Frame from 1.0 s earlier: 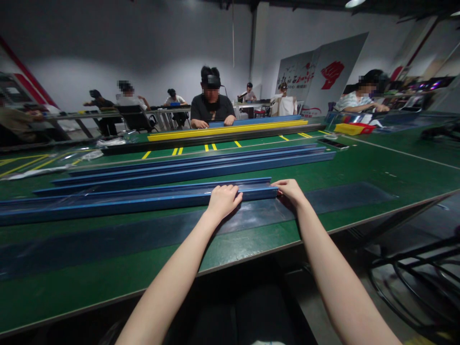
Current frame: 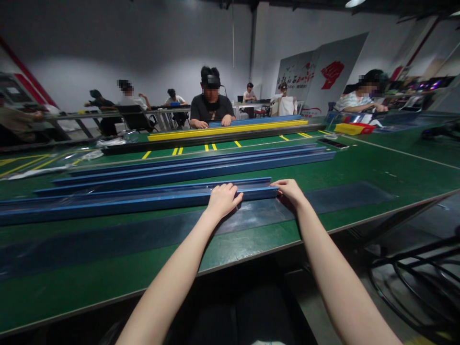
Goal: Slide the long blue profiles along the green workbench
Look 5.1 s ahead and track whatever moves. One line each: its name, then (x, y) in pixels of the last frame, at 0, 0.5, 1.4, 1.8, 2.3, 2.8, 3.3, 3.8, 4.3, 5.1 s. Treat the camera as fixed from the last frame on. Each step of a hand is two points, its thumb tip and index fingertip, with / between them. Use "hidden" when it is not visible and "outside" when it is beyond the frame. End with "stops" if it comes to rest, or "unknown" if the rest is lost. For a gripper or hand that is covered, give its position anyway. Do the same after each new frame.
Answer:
right hand: (270, 187)/(270, 188) (270, 186)/(270, 187) (278, 180)/(275, 183) (277, 180)/(275, 182) (275, 181)/(274, 182) (276, 180)/(274, 182) stops

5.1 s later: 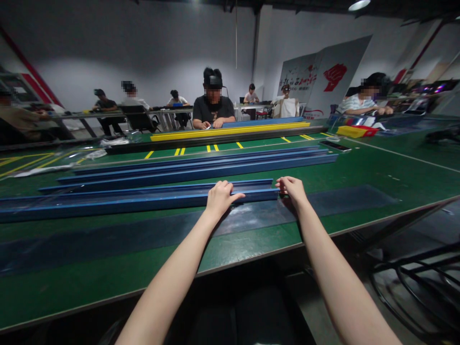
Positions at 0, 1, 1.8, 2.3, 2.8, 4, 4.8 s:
right hand: (281, 181)/(277, 182) (280, 181)/(276, 182) (279, 182)/(275, 183) (279, 182)/(275, 183) (279, 182)/(275, 183) (278, 182)/(275, 183) (268, 181)/(272, 189)

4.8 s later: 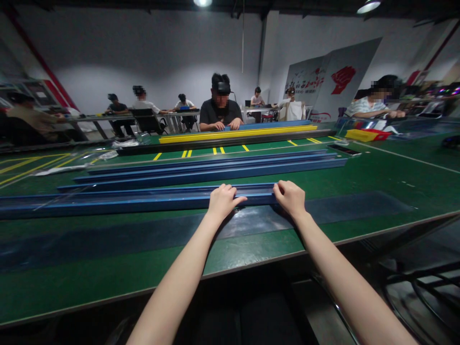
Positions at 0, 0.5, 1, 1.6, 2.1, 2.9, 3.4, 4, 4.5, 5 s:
long blue channel profile: (151, 199) (142, 200) (131, 200) (139, 200) (145, 200) stops
left hand: (246, 199)/(234, 198) (237, 202)/(228, 200) stops
right hand: (275, 185)/(279, 193) (253, 188)/(257, 194) (242, 185)/(247, 192) (257, 182)/(260, 190) (265, 181)/(267, 190) stops

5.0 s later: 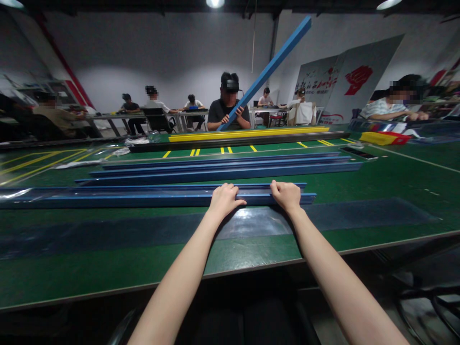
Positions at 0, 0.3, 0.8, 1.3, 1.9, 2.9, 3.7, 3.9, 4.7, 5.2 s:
long blue channel profile: (157, 196) (157, 197) (157, 197) (157, 197) (156, 196) (157, 197) (173, 197) (173, 197) (174, 197) (184, 198)
right hand: (273, 182)/(274, 191) (273, 182)/(274, 191) (273, 182)/(274, 191) (273, 182)/(273, 191) (272, 183)/(273, 192) (257, 182)/(259, 191) (283, 179)/(283, 188) (282, 180)/(282, 190) (264, 183)/(266, 193) (277, 181)/(278, 190)

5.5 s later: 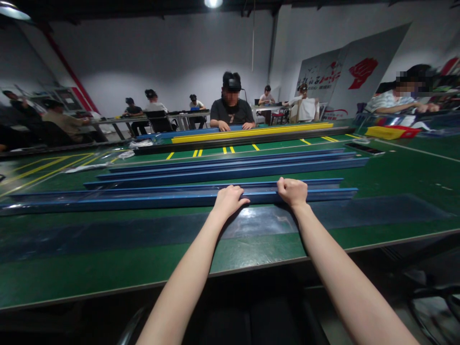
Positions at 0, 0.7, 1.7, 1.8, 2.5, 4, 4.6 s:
right hand: (281, 179)/(282, 189) (280, 179)/(281, 188) (280, 179)/(282, 189) (280, 179)/(282, 189) (281, 179)/(282, 189) (281, 179)/(282, 190) (259, 186)/(263, 193)

